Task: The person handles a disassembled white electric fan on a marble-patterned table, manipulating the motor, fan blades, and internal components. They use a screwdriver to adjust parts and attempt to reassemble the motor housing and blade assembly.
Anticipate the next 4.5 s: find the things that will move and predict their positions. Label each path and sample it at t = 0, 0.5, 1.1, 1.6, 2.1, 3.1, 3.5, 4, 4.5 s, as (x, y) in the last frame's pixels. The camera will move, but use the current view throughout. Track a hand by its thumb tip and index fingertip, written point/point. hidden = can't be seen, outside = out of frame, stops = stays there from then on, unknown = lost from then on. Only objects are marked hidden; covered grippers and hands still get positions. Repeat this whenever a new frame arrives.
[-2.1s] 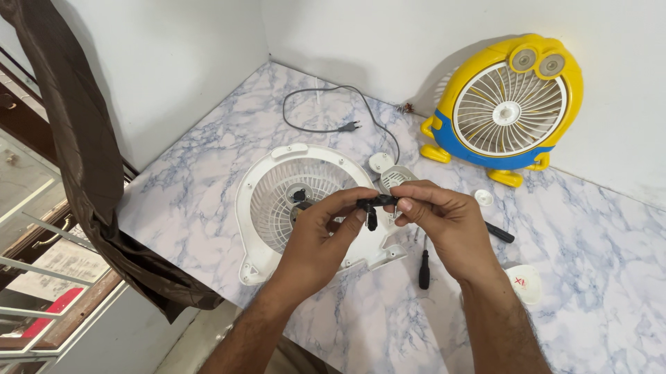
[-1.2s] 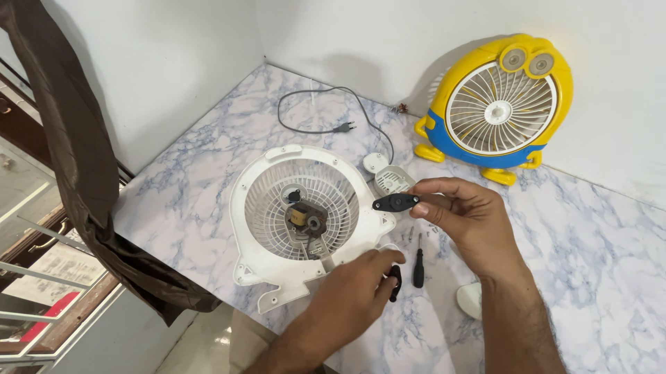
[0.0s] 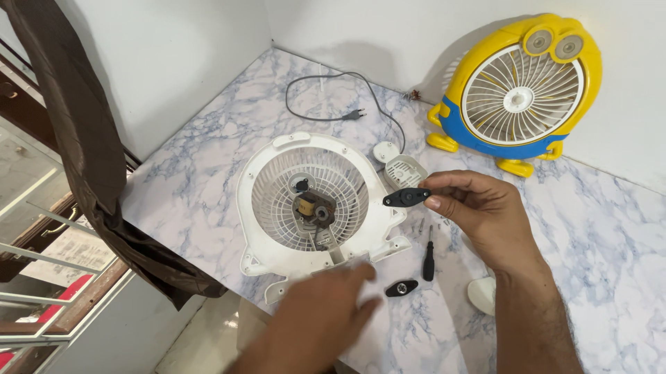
black oval motor bracket: (406, 197) (400, 200) (389, 201) (380, 205) (376, 208) (369, 209) (364, 203) (348, 189) (335, 167)
small fan motor with yellow coil: (314, 209) (314, 209) (326, 205) (323, 204) (322, 198) (308, 177) (308, 165) (305, 177) (302, 181)
left hand: (379, 301)/(371, 276) (326, 207)/(337, 183) (322, 217)/(332, 193) (318, 213)/(332, 201) (330, 219)/(332, 210) (326, 188)/(324, 184) (325, 166)/(322, 167) (325, 167)/(323, 167) (316, 166)/(327, 166)
right hand: (430, 205)/(426, 182) (424, 206)/(420, 185) (410, 208)/(405, 190) (403, 212)/(397, 194) (398, 214)/(391, 198) (390, 216)/(384, 199) (385, 212)/(381, 194) (369, 197)/(366, 180) (356, 176)/(355, 159)

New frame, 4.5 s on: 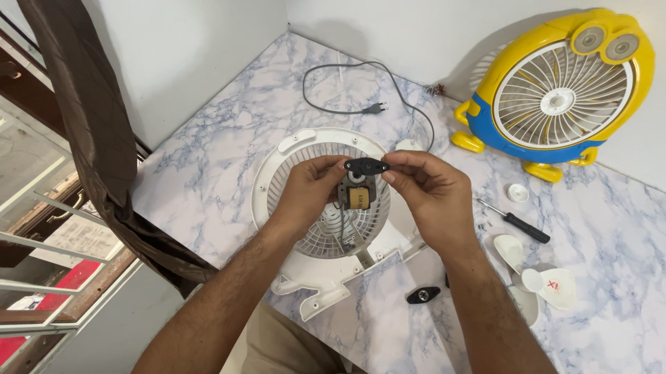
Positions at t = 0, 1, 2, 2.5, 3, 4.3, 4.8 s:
left hand: (343, 163)/(353, 163) (343, 162)/(355, 165) (342, 161)/(356, 165) (340, 159)/(353, 166) (333, 152)/(356, 167) (349, 167)/(357, 172) (340, 177)/(355, 167)
right hand: (388, 177)/(388, 158) (386, 175)/(382, 163) (386, 178)/(374, 163) (383, 184)/(371, 168) (382, 185)/(369, 166) (375, 184)/(369, 166) (377, 177)/(372, 156)

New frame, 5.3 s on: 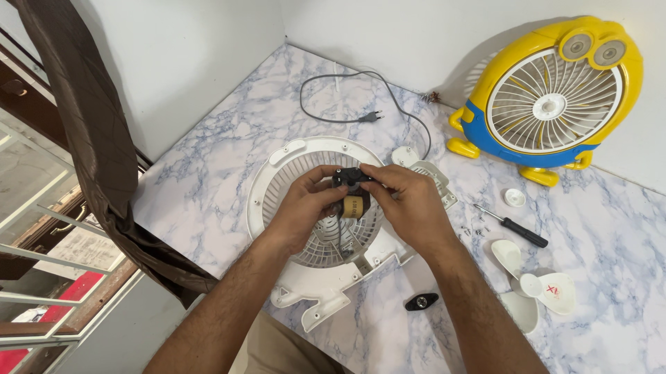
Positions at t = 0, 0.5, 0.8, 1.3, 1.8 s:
left hand: (343, 186)/(347, 173) (341, 184)/(346, 177) (338, 184)/(343, 177) (334, 186)/(339, 175) (327, 185)/(336, 174)

